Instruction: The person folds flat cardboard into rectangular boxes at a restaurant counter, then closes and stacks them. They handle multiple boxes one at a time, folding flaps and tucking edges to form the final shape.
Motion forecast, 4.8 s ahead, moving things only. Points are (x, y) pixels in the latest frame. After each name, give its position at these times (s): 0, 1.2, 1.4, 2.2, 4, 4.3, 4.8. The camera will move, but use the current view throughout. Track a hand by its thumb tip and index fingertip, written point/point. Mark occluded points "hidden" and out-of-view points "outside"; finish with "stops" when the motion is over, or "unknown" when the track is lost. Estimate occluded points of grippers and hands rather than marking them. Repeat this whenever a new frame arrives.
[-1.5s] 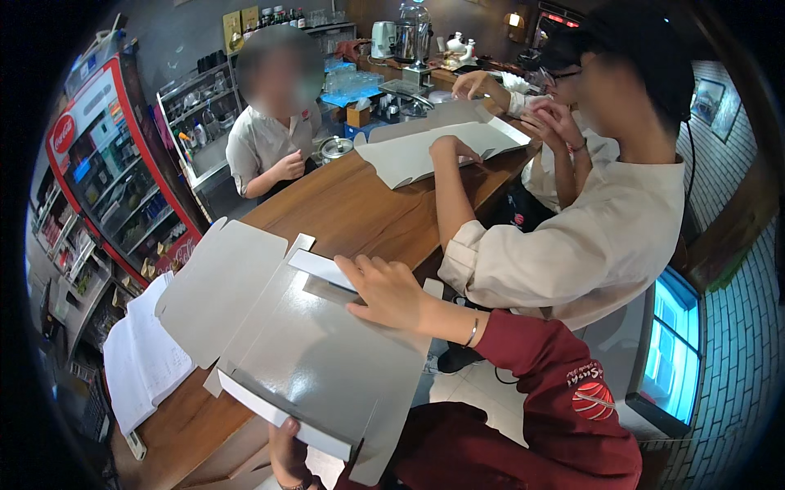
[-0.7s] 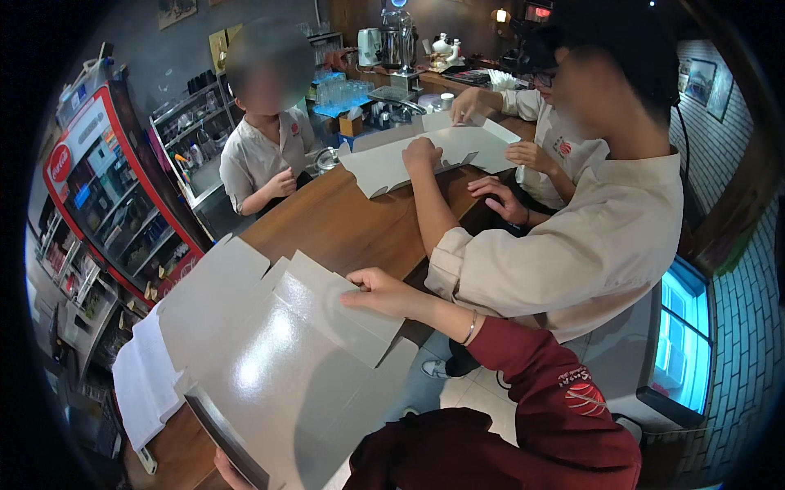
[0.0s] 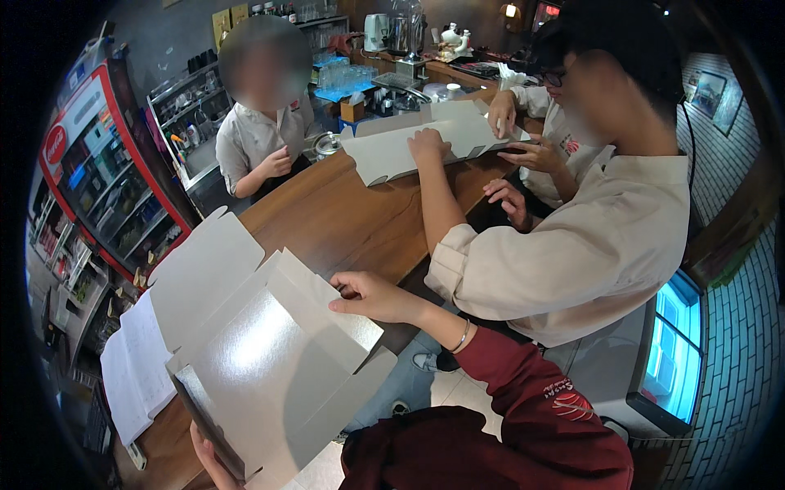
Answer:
red and white cardboard sushi box: (251, 349) (251, 349) (262, 343) (321, 283) (203, 125) (205, 131) (252, 244)
right hand: (330, 308)/(325, 300) (327, 288)/(318, 297) (338, 277)/(330, 281) (391, 242)/(395, 244) (289, 140)/(305, 133) (300, 146)/(316, 138) (349, 200)/(339, 206)

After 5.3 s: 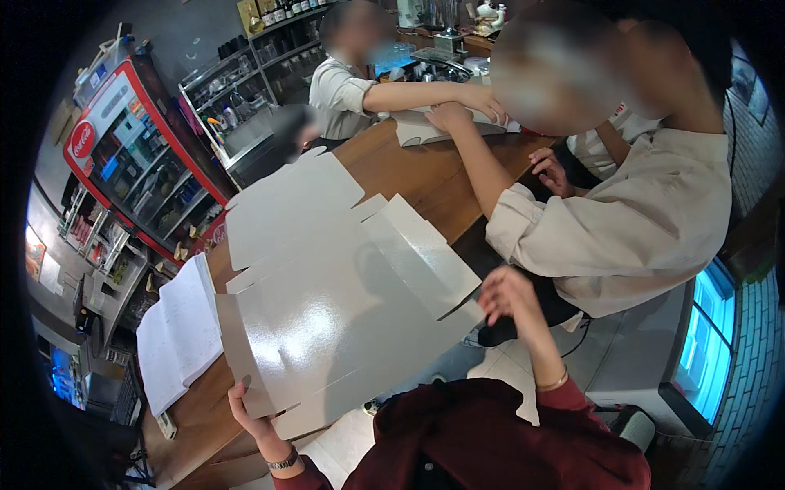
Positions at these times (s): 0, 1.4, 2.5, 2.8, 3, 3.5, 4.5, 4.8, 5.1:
red and white cardboard sushi box: (325, 288) (329, 272) (325, 265) (318, 271) (331, 265) (316, 272) (304, 264) (303, 261) (302, 257)
left hand: (240, 383)/(251, 366) (313, 403)/(303, 376) (365, 358)/(360, 339) (383, 384)/(365, 344) (351, 388)/(312, 367) (342, 396)/(270, 408) (309, 354)/(303, 352) (314, 359)/(294, 346) (301, 344)/(296, 339)
right hand: (490, 278)/(484, 280) (452, 272)/(448, 266) (447, 297)/(438, 263) (448, 295)/(442, 275) (440, 301)/(435, 281) (429, 317)/(421, 291) (407, 294)/(392, 259) (418, 288)/(414, 276) (401, 262)/(411, 257)

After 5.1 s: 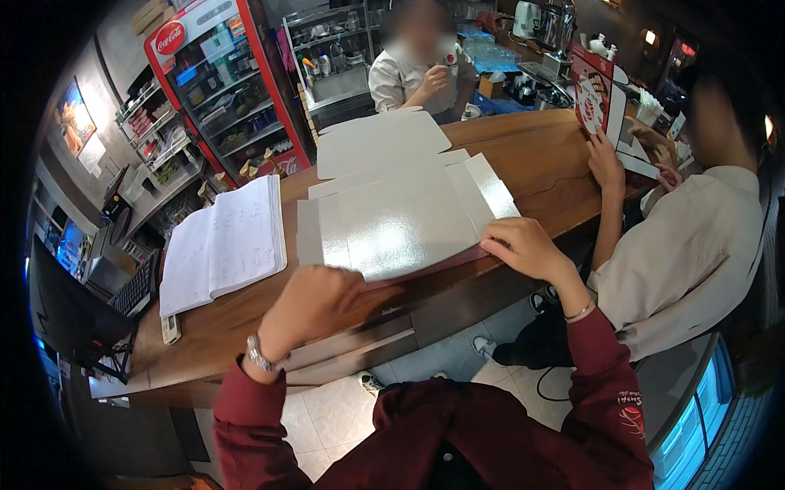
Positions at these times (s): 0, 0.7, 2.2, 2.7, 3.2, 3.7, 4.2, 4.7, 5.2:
red and white cardboard sushi box: (392, 208) (387, 211) (393, 209) (403, 209) (391, 232) (392, 236) (375, 221) (366, 274) (354, 217)
left hand: (359, 291)/(354, 284) (358, 285)/(335, 286) (375, 306)/(391, 292) (321, 338)/(342, 324) (299, 311)/(320, 296) (328, 179)/(314, 177) (316, 207)/(324, 189) (293, 241)/(321, 216) (297, 217)/(305, 192)
right hand: (483, 246)/(491, 245) (460, 246)/(479, 242) (476, 269)/(495, 256) (495, 281)/(515, 266) (510, 242)/(525, 227) (433, 159)/(447, 149) (436, 178)/(430, 151) (424, 221)/(402, 216) (416, 191)/(408, 162)

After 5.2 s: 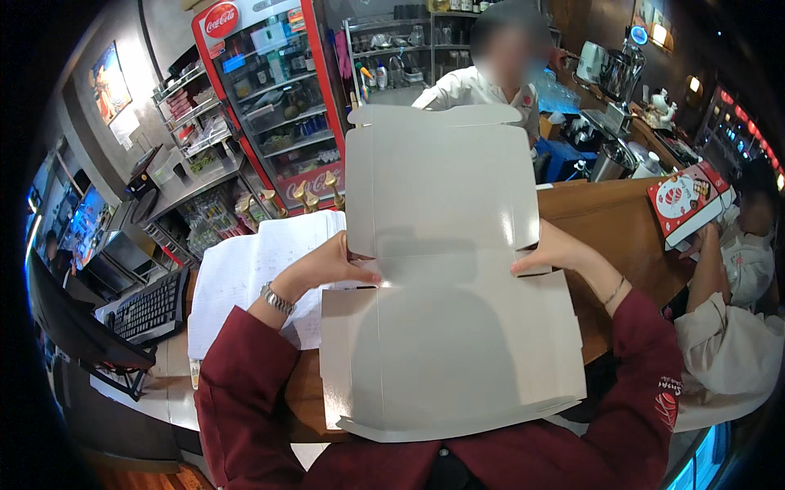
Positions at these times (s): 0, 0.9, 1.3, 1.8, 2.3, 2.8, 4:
red and white cardboard sushi box: (444, 288) (449, 330) (472, 236) (488, 274) (501, 271) (501, 271) (555, 219)
left hand: (378, 279)/(387, 247) (372, 290)/(387, 273) (415, 213)/(412, 205) (428, 259)/(432, 227) (437, 253)/(434, 247) (445, 234)/(439, 228) (518, 197)/(520, 192)
right hand: (513, 268)/(504, 230) (513, 259)/(494, 250) (527, 202)/(536, 196) (551, 250)/(555, 248) (587, 213)/(562, 228) (555, 251)/(553, 247) (587, 197)/(602, 182)

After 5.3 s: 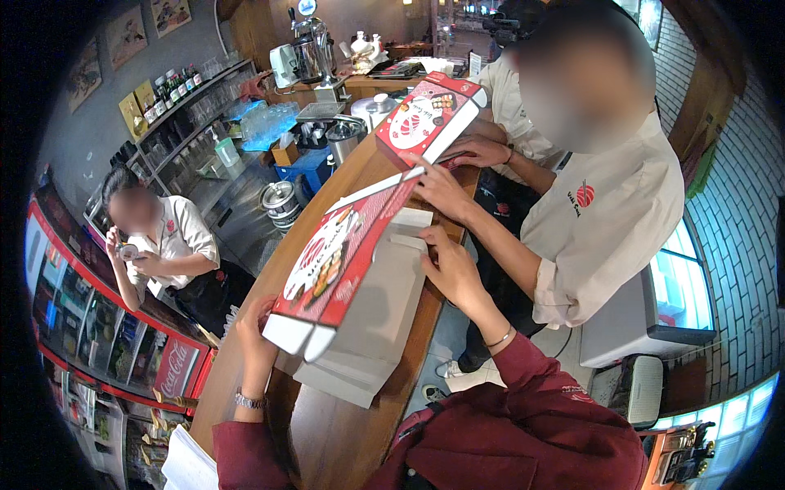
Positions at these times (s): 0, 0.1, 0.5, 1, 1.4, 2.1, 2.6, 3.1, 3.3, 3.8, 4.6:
red and white cardboard sushi box: (356, 282) (353, 285) (344, 290) (338, 290) (336, 292) (338, 297) (323, 291) (318, 276) (314, 264) (305, 267) (309, 269)
left hand: (278, 313)/(275, 296) (279, 315)/(273, 298) (279, 321)/(271, 298) (272, 315)/(263, 299) (275, 315)/(266, 297) (275, 312)/(269, 295) (274, 312)/(274, 308) (273, 313)/(276, 311) (273, 309)/(273, 305) (284, 311)/(290, 311) (296, 316)/(295, 310)
right hand: (422, 255)/(424, 237) (412, 252)/(415, 238) (382, 236)/(395, 219) (372, 250)/(375, 212) (385, 232)/(397, 210) (392, 230)/(376, 226) (375, 246)/(370, 243) (369, 236)/(373, 227) (339, 228)/(345, 214) (343, 225)/(340, 208) (342, 222)/(338, 206)

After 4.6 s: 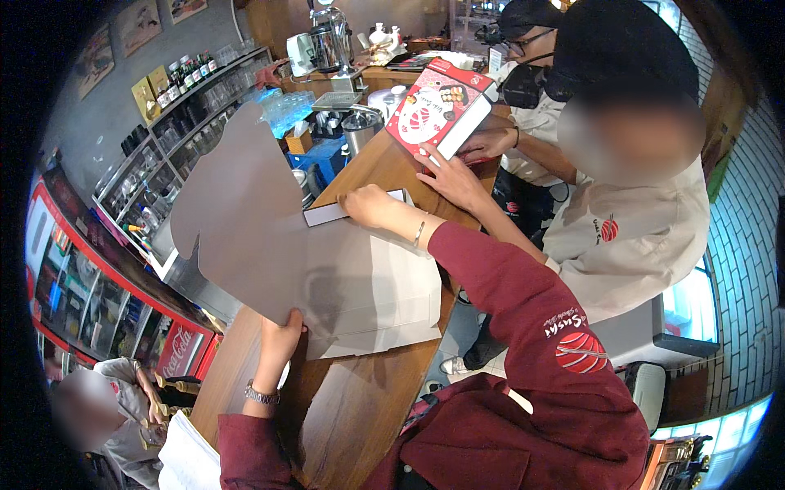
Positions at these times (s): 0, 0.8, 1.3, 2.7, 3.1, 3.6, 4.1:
red and white cardboard sushi box: (313, 263) (317, 266) (330, 271) (334, 283) (340, 277) (355, 278) (285, 373)
left hand: (296, 311)/(297, 305) (303, 313)/(298, 288) (316, 325)/(312, 304) (319, 340)/(304, 306) (320, 335)/(305, 297) (310, 339)/(293, 292) (261, 437)/(223, 396)
right hand: (349, 216)/(345, 200) (339, 216)/(329, 207) (338, 222)/(338, 212) (341, 223)/(339, 216) (351, 217)/(341, 210) (365, 216)/(360, 207) (267, 305)/(256, 296)

